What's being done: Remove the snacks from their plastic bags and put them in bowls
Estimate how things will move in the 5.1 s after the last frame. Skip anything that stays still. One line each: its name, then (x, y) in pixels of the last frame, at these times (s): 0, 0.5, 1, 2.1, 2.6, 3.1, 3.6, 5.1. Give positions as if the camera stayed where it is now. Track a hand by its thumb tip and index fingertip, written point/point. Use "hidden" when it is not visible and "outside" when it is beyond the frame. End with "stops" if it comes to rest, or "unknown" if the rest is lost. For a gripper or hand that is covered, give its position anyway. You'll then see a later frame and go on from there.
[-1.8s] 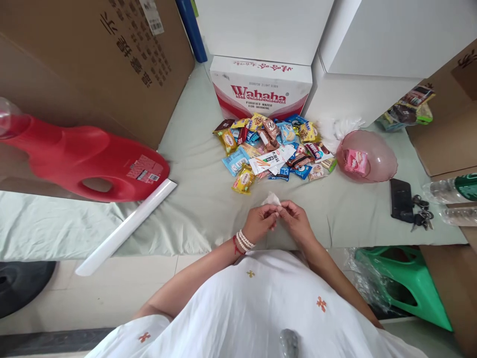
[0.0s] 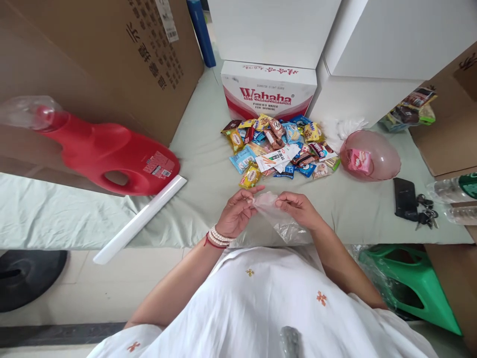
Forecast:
clear plastic sheet: (277, 215) (277, 218) (283, 215) (284, 223) (288, 216) (279, 207) (283, 201) (294, 210)
left hand: (254, 199)/(249, 199) (273, 194)/(268, 199) (260, 195)/(255, 199) (287, 200)/(279, 208) (273, 207)/(271, 211) (264, 193)/(261, 201) (277, 203)/(275, 210) (271, 232)/(274, 206)
right hand: (276, 203)/(275, 209) (274, 201)/(271, 203) (298, 192)/(296, 196) (289, 212)/(282, 208) (305, 195)/(302, 199) (305, 188)/(306, 194) (291, 202)/(290, 206) (323, 210)/(325, 213)

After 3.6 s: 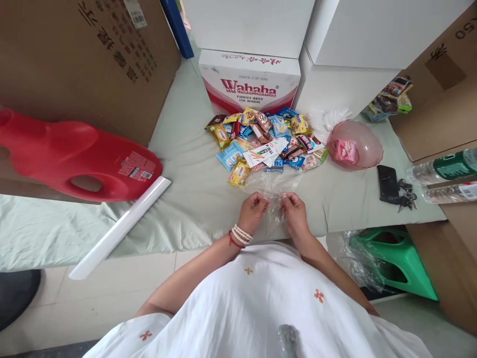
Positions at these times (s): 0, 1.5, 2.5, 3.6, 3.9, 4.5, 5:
clear plastic sheet: (274, 195) (286, 203) (278, 208) (278, 208) (279, 212) (271, 196) (276, 196)
white snack packets: (264, 152) (264, 152) (269, 156) (277, 203) (278, 203) stops
left hand: (269, 197)/(267, 204) (265, 227)/(266, 200) (260, 224)/(264, 206) (242, 248)/(257, 235) (244, 229)/(248, 231) (241, 191)/(241, 184) (267, 210)/(277, 203)
right hand: (282, 195)/(282, 199) (315, 200)/(316, 204) (279, 156)/(263, 148) (289, 238)/(284, 214) (303, 233)/(294, 230) (286, 181)/(283, 175) (280, 183)/(279, 183)

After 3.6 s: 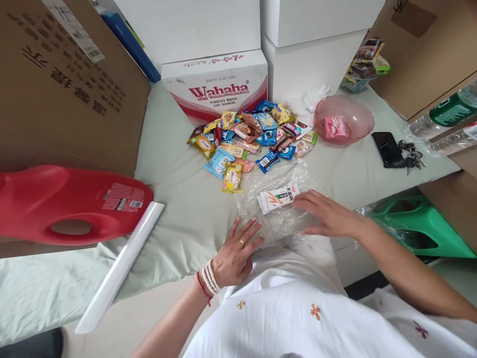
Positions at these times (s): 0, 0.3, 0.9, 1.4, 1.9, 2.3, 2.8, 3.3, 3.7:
clear plastic sheet: (277, 205) (280, 205) (269, 192) (273, 190) (282, 197) (285, 198) (292, 193) (293, 194) (278, 196)
white snack packets: (278, 198) (280, 198) (280, 198) (283, 196) (279, 199) (279, 199) (284, 196) (289, 195) (276, 196)
yellow snack packet: (233, 178) (233, 178) (233, 178) (233, 178) (233, 178) (238, 183) (246, 190) stops
left hand: (252, 254)/(265, 237) (250, 234)/(255, 235) (237, 196)/(236, 188) (270, 208)/(279, 198) (246, 200)/(253, 199) (249, 204)/(249, 203) (276, 197)/(280, 196) (278, 201)/(278, 197) (278, 201)/(281, 198)
right hand: (299, 230)/(287, 207) (313, 221)/(303, 221) (281, 173)/(277, 168) (275, 176)/(274, 177) (288, 208)/(273, 204) (287, 208)/(273, 204) (288, 211)/(277, 207) (302, 181)/(306, 175) (286, 187)/(284, 190)

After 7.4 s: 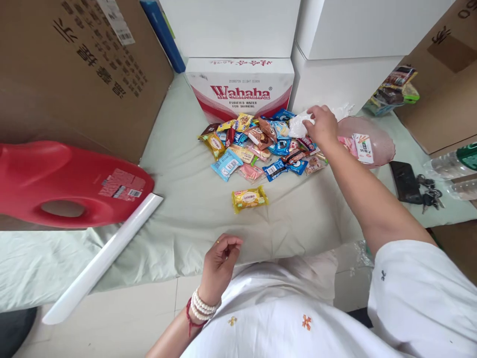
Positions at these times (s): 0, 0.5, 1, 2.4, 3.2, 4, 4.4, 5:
clear plastic sheet: (306, 121) (283, 179) (272, 228) (280, 238) (286, 232) (275, 233) (278, 231) (272, 237)
left hand: (238, 244)/(243, 245) (247, 220)/(249, 218) (266, 222)/(262, 225) (265, 230)/(260, 237) (256, 228)/(255, 231) (264, 224)/(258, 229) (270, 241)/(262, 235) (253, 213)/(248, 222)
right hand: (306, 123)/(306, 117) (294, 168)/(291, 167) (287, 221)/(285, 220) (297, 227)/(300, 229) (311, 217)/(315, 215) (283, 232)/(285, 236) (283, 232)/(282, 220) (297, 231)/(297, 232)

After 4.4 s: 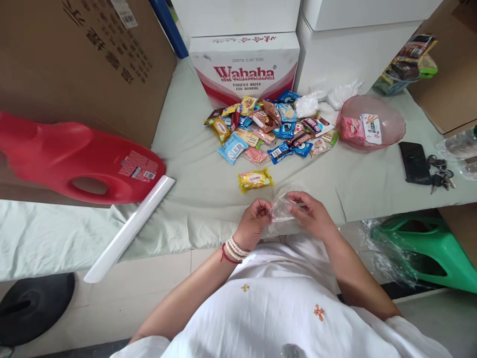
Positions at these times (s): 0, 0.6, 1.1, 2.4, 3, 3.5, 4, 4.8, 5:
clear plastic sheet: (283, 204) (277, 210) (272, 203) (290, 204) (310, 197) (290, 202) stops
small pink patterned snack packet: (255, 155) (255, 155) (255, 155) (255, 155) (255, 155) (260, 155) (282, 196) (286, 190) (286, 190)
left hand: (276, 216)/(268, 211) (259, 191)/(255, 201) (253, 193)/(253, 204) (249, 185)/(247, 192) (285, 224)/(284, 204) (280, 225)/(278, 199) (280, 226)/(278, 200) (271, 207)/(269, 187) (267, 202)/(266, 184)
right hand: (288, 208)/(287, 199) (302, 209)/(302, 211) (283, 197)/(283, 200) (321, 173)/(326, 175) (331, 154)/(330, 155) (266, 158)/(266, 153) (296, 187)/(291, 186) (288, 177)/(285, 170) (273, 147)/(273, 139)

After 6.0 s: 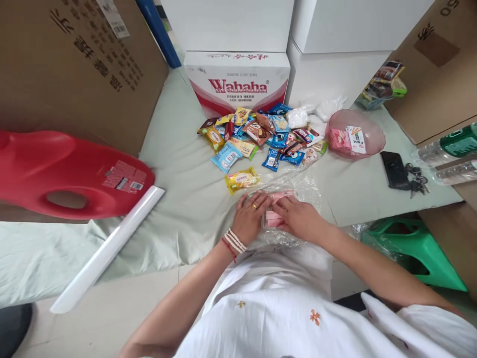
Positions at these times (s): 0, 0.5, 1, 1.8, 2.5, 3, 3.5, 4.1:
clear plastic sheet: (287, 211) (287, 211) (287, 211) (285, 199) (290, 195) (282, 197) (287, 204) (291, 203)
pale pink snack packet: (277, 210) (281, 197) (279, 203) (284, 201) (289, 197) (288, 201) (280, 204) (279, 203)
left hand: (261, 212)/(273, 199) (251, 215)/(264, 203) (262, 247)/(272, 235) (253, 198)/(250, 199) (274, 206)/(287, 197) (274, 209)/(288, 199) (256, 192)/(261, 183) (264, 205)/(256, 209)
right hand: (281, 225)/(272, 207) (291, 201)/(281, 191) (290, 206)/(278, 195) (310, 190)/(305, 192) (298, 176)/(295, 175) (287, 190)/(282, 192) (286, 212)/(272, 208) (290, 209)/(274, 211)

